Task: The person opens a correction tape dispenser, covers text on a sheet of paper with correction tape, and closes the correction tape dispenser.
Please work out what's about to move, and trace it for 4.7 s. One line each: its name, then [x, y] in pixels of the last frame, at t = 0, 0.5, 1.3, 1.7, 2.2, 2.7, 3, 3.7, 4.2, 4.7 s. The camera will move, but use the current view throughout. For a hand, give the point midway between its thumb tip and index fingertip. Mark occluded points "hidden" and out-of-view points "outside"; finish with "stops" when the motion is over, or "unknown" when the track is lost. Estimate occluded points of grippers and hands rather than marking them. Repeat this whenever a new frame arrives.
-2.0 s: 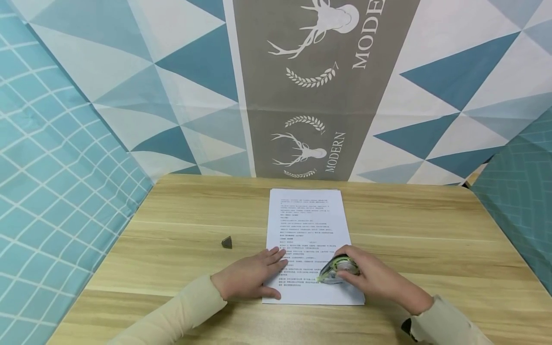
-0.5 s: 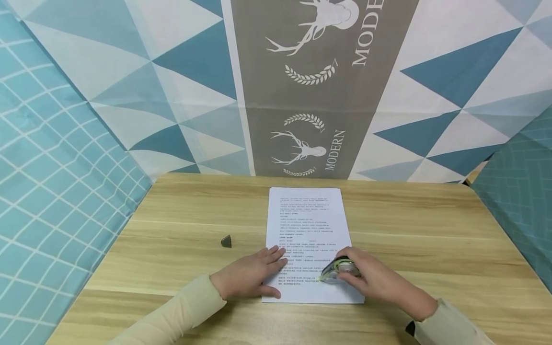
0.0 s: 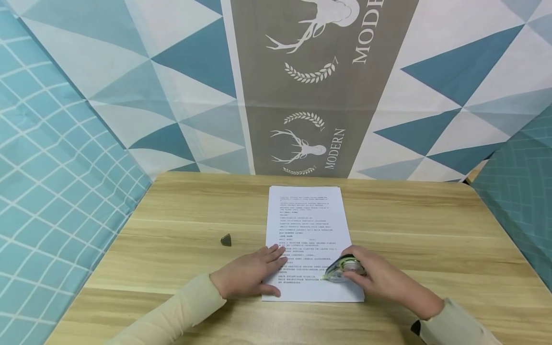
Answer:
black and green correction tape dispenser: [343, 268] [348, 269] [351, 268] [355, 269] [356, 267] [351, 260] stops
right hand: [338, 270] [342, 270] [343, 271] [346, 272] [347, 268] [346, 260] [345, 256] [346, 256] [348, 254] [348, 251]

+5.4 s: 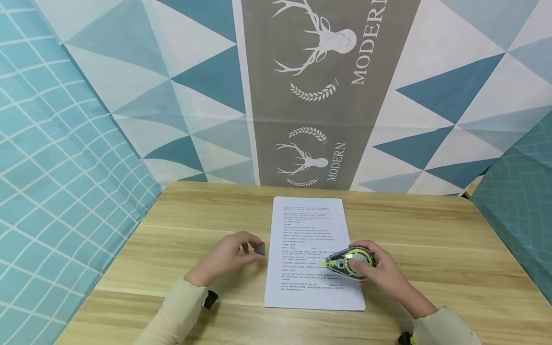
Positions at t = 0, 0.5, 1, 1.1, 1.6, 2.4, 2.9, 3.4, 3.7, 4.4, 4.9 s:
black and green correction tape dispenser: [350, 263] [346, 260] [346, 259] [346, 259] [343, 258] [336, 255] [332, 255] stops
small dark gray cap: [260, 249] [272, 253] [279, 254] [281, 253] [287, 253] [293, 255] [297, 256] [300, 257] stops
left hand: [256, 255] [269, 259] [276, 261] [278, 260] [284, 260] [291, 262] [294, 263] [297, 263] stops
right hand: [346, 255] [342, 252] [341, 251] [341, 250] [339, 248] [331, 246] [327, 246] stops

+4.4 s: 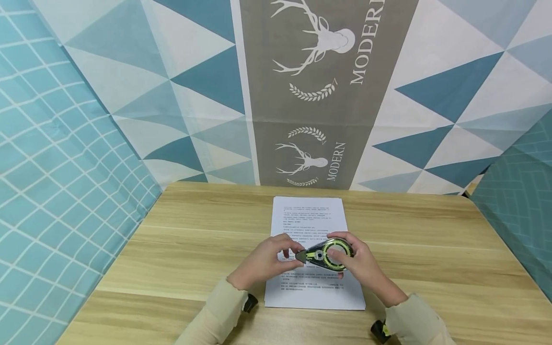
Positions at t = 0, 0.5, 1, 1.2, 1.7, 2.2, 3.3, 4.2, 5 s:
black and green correction tape dispenser: [329, 255] [328, 255] [327, 257] [327, 259] [328, 267] [337, 264] [391, 240] stops
small dark gray cap: [301, 256] [301, 255] [300, 258] [300, 259] [302, 263] [312, 255] [377, 220] stops
left hand: [300, 262] [300, 261] [299, 263] [298, 264] [299, 267] [295, 261] [291, 275] unknown
right hand: [324, 246] [324, 246] [325, 246] [325, 249] [323, 257] [335, 255] [396, 234] [399, 236] [401, 237]

